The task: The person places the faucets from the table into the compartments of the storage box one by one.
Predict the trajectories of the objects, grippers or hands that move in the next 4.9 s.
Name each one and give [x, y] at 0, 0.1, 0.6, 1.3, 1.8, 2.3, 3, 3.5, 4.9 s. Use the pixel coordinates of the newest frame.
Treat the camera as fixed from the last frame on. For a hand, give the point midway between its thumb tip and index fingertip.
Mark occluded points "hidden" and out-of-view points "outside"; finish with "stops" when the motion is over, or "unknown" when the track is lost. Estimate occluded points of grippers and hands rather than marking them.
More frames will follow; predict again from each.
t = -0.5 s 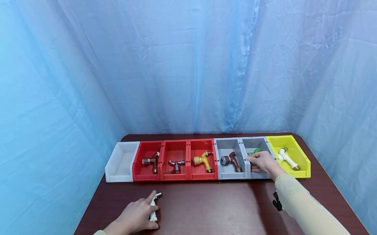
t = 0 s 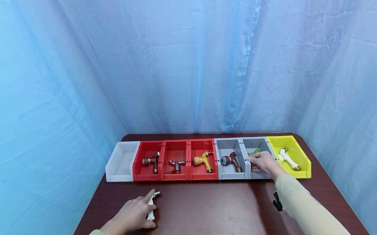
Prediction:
white faucet with a metal spout: [151, 206] [151, 206] [150, 199] [142, 181] [133, 167] [127, 162] stops
left hand: [158, 217] [158, 216] [157, 209] [150, 190] [140, 176] [133, 169] [131, 167] stops

